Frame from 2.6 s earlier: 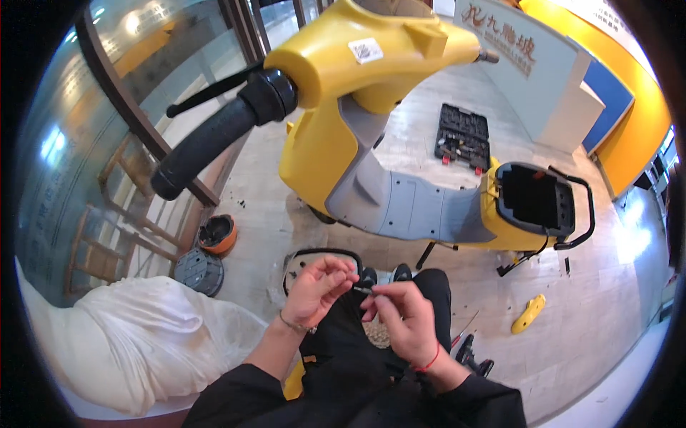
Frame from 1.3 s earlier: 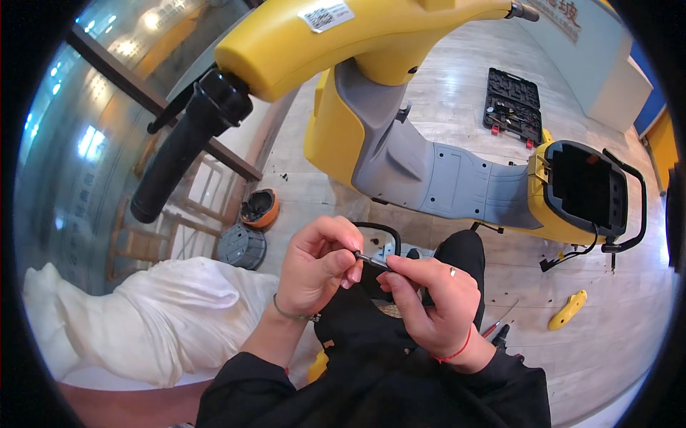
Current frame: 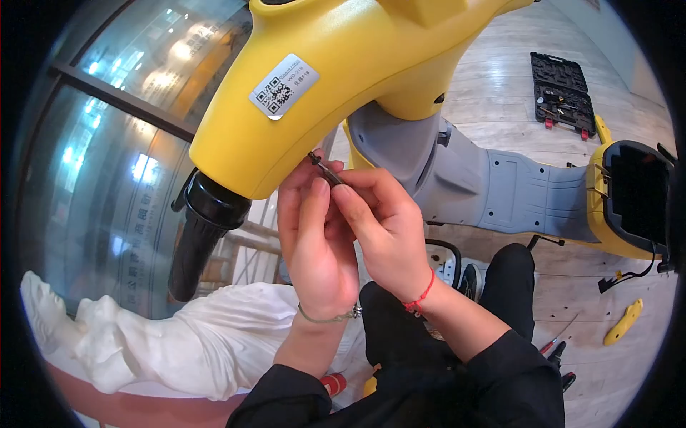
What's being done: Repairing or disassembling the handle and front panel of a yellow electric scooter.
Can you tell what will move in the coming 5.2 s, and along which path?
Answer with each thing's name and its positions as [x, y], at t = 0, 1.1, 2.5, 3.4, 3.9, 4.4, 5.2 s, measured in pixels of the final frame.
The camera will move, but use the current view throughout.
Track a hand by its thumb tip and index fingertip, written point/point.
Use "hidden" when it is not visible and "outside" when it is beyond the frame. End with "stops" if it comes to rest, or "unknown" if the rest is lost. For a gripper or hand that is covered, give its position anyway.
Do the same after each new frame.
metal screwdriver bit: [331, 175] [321, 162] stops
left hand: [314, 186]/[317, 158] [269, 192]/[212, 108] unknown
right hand: [341, 192]/[337, 183] [335, 170]/[314, 167] [327, 169]/[302, 164] [331, 169]/[305, 170] [328, 166]/[301, 164] [328, 168]/[303, 166] [332, 169]/[307, 164]

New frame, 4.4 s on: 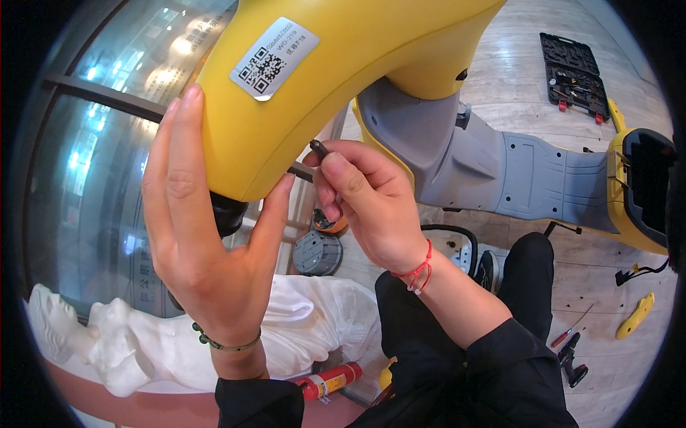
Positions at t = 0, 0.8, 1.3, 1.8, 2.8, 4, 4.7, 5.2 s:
metal screwdriver bit: [320, 151] [324, 150] [324, 156] [347, 157] [332, 155] [335, 185] [334, 188] [339, 191]
yellow scooter handlebar assembly: [345, 41] [347, 35] [346, 24] [352, 0] [344, 42] [349, 56] [347, 45] [357, 42]
left hand: [257, 179]/[195, 93] [233, 166]/[195, 95] [230, 171]/[190, 101] [245, 177]/[194, 85] [287, 111]/[236, 31] [294, 130]/[230, 56] [269, 140]/[175, 51] [316, 120]/[201, 52]
right hand: [333, 159]/[305, 157] [338, 159]/[310, 155] [336, 164]/[306, 165] [359, 165]/[328, 163] [347, 172]/[323, 157] [313, 200]/[324, 166] [309, 208]/[315, 174] [314, 202]/[320, 172]

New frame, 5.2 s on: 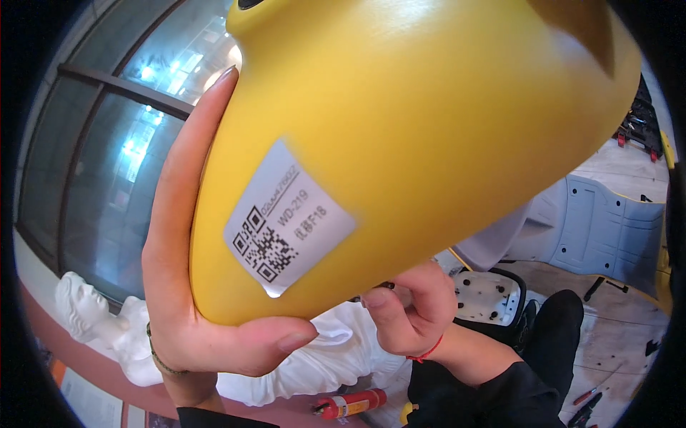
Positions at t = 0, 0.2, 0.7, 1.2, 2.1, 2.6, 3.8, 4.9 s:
yellow scooter handlebar assembly: [418, 123] [416, 121] [416, 102] [433, 61] [401, 21] [414, 22] [407, 30] [389, 67]
left hand: [335, 347]/[221, 107] [335, 329]/[217, 103] [304, 326]/[229, 89] [332, 282]/[285, 80] [352, 254]/[277, 76] [362, 262]/[280, 75] [352, 256]/[272, 83] [304, 191]/[292, 77]
right hand: [355, 290]/[363, 266] [348, 290]/[357, 262] [376, 274]/[342, 266] [416, 252]/[385, 251] [435, 225]/[418, 263] [433, 217]/[409, 241] [440, 217]/[420, 248] [429, 235]/[407, 230]

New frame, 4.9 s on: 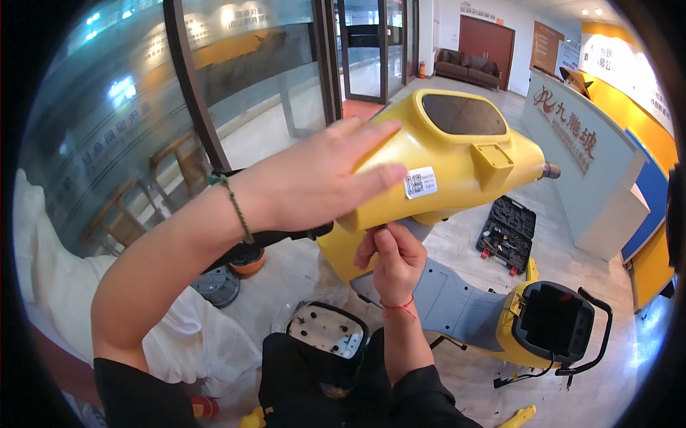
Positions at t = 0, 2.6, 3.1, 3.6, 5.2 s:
metal screwdriver bit: hidden [369, 399] [370, 400] [388, 396] hidden
right hand: [384, 233]/[368, 228] [377, 403]/[372, 401] [376, 401]/[371, 400] [390, 398]/[390, 391] unknown

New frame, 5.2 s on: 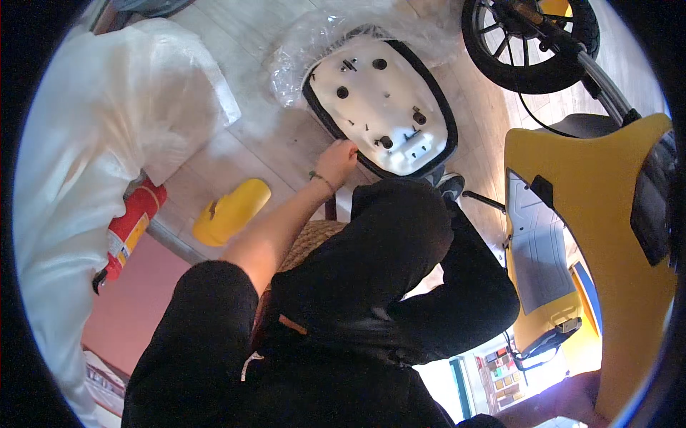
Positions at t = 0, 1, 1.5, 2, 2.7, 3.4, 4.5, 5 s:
left hand: [352, 152]/[351, 149] [352, 149]/[353, 142] [293, 163]/[302, 148] [326, 209]/[327, 197] [308, 277]/[304, 267] [483, 390]/[497, 376] outside outside

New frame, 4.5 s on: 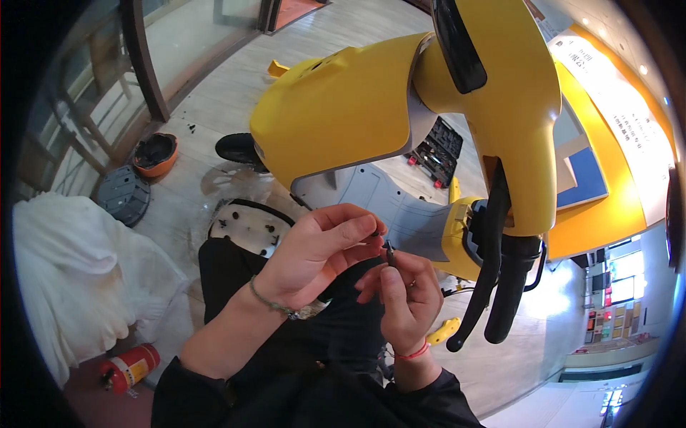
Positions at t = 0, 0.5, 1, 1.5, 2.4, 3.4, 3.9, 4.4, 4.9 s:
metal screwdriver bit: [391, 258] [383, 260] [374, 251] [376, 236] [378, 225] hidden hidden [437, 137] [432, 141]
small black screw: [384, 238] [379, 239] [376, 230] [376, 208] [378, 197] hidden hidden [459, 132] [455, 131]
left hand: [362, 220]/[373, 223] [369, 229]/[378, 230] [368, 220]/[365, 220] [372, 207]/[366, 214] [366, 197]/[377, 198] [433, 169]/[427, 176] [454, 140]/[444, 133] [451, 142]/[448, 132] [403, 149]/[403, 129]
right hand: [388, 273]/[389, 254] [381, 275]/[381, 260] [371, 266]/[376, 248] [374, 250]/[368, 233] [383, 240]/[365, 228] [421, 197]/[392, 180] [433, 156]/[419, 129] [440, 151]/[426, 128] [445, 148]/[427, 129]

